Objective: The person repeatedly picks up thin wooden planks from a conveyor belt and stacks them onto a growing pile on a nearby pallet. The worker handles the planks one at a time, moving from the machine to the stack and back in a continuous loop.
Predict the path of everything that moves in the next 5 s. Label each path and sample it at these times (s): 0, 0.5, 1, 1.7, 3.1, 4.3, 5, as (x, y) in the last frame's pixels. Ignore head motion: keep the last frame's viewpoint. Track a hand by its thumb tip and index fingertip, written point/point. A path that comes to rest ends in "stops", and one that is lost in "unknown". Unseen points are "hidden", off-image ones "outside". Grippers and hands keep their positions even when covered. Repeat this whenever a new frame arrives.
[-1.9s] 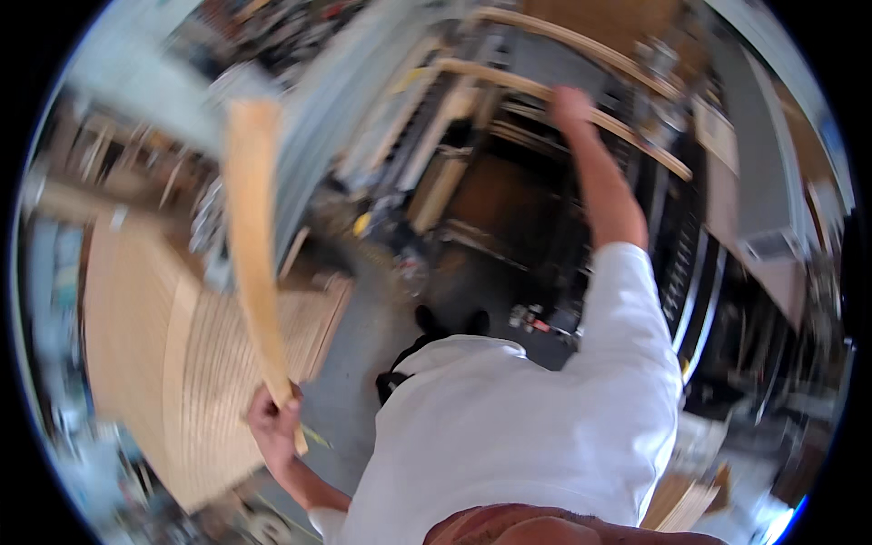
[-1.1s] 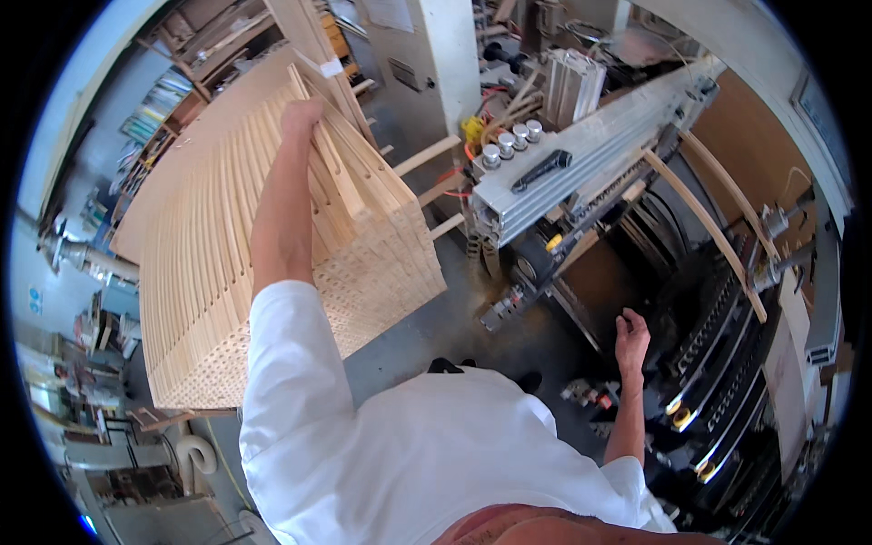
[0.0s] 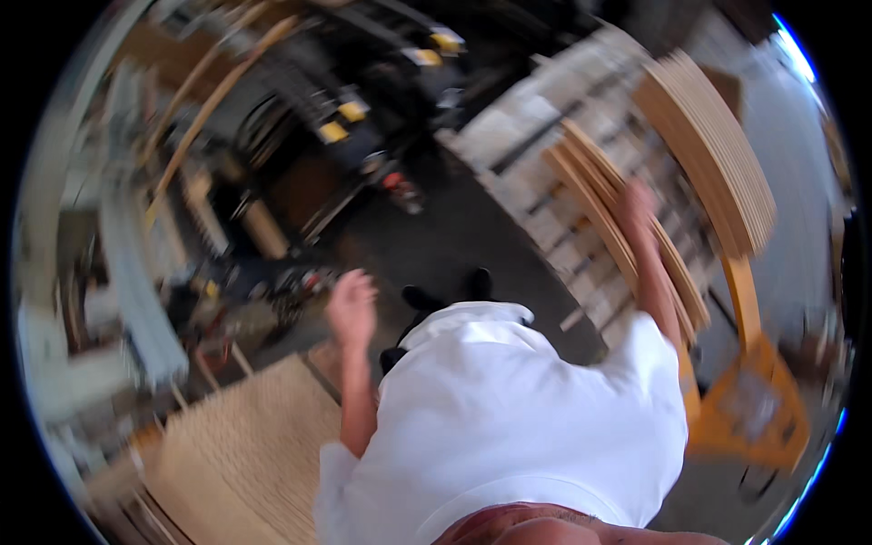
curved wooden plank: (207, 105) (207, 105) (207, 105) (267, 190) (174, 328) (183, 467) hidden
curved wooden plank: (640, 211) (606, 141) (455, 115) (234, 98) (214, 108) (216, 100) (216, 100)
left hand: (358, 285)/(357, 274) (357, 243)/(353, 236) (232, 131)/(219, 124) (282, 191)/(273, 188) (241, 382)/(241, 386) (164, 468)/(176, 476) (379, 276)/(381, 272)
right hand: (615, 190)/(620, 188) (632, 180)/(632, 167) (497, 140)/(476, 115) (253, 101)/(242, 102) (213, 113)/(208, 111) (336, 179)/(337, 170) (584, 186)/(586, 172)

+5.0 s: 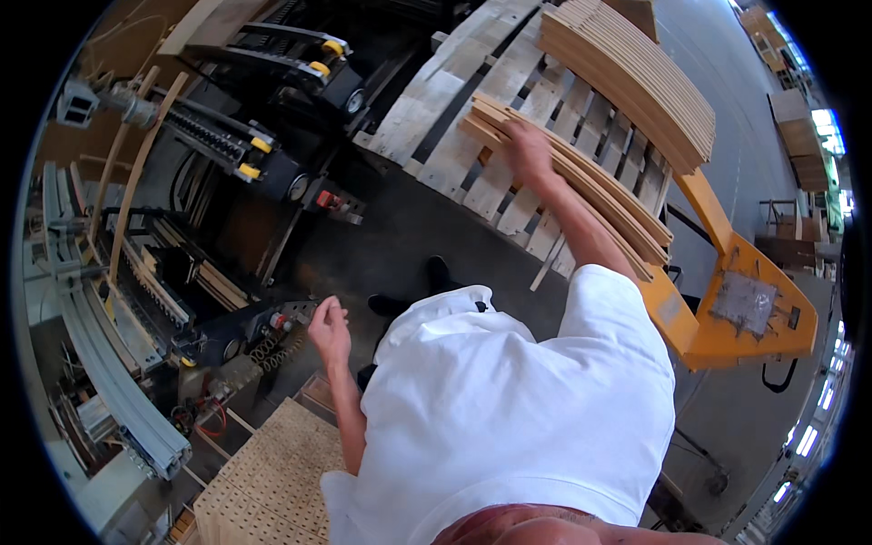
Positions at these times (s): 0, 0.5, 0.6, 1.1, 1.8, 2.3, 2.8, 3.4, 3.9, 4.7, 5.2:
curved wooden plank: (135, 170) (135, 170) (135, 170) (135, 170) (216, 283) (231, 320) (215, 334) outside outside hidden hidden
curved wooden plank: (583, 163) (564, 156) (558, 152) (336, 122) (132, 206) (128, 196) (129, 198) (121, 217) stops
curved wooden plank: hidden hidden hidden hidden hidden hidden hidden hidden hidden (535, 163) (570, 156)
left hand: (329, 304)/(330, 299) (309, 261)/(309, 257) (279, 253)/(279, 250) (144, 194)/(127, 190) (219, 261)/(214, 259) (236, 319)/(230, 322) (229, 341)/(221, 348) outside outside outside (311, 322)/(309, 316)
right hand: (501, 145)/(500, 129) (573, 174)/(572, 159) (573, 168)/(572, 154) (381, 131)/(366, 110) (145, 198)/(136, 204) (133, 199)/(131, 193) (131, 203)/(130, 198) (120, 224)/(115, 214) (192, 291)/(187, 286) (297, 241)/(289, 230) (569, 151)/(571, 149)

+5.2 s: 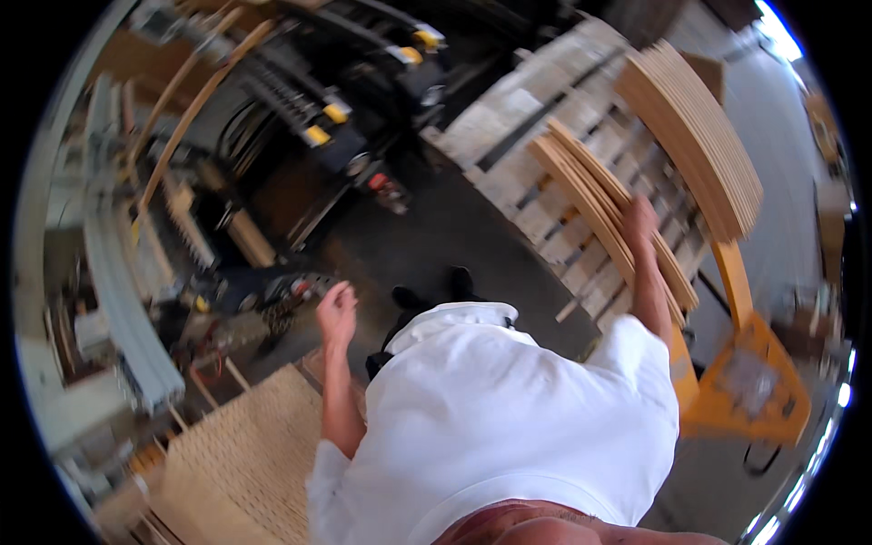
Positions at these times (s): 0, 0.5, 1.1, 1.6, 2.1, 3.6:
curved wooden plank: (187, 116) (187, 116) (191, 120) (232, 220) (246, 273) (232, 511)
curved wooden plank: (631, 208) (595, 137) (282, 85) (186, 121) (186, 113) (155, 151)
left hand: (346, 290)/(345, 284) (278, 203)/(274, 199) (213, 115)/(202, 107) (274, 206)/(266, 200) (276, 281)/(265, 282) (200, 514)/(213, 520)
right hand: (629, 203)/(631, 202) (611, 166)/(616, 153) (355, 95)/(337, 79) (214, 122)/(203, 127) (196, 120)/(194, 117) (222, 228)/(218, 221)

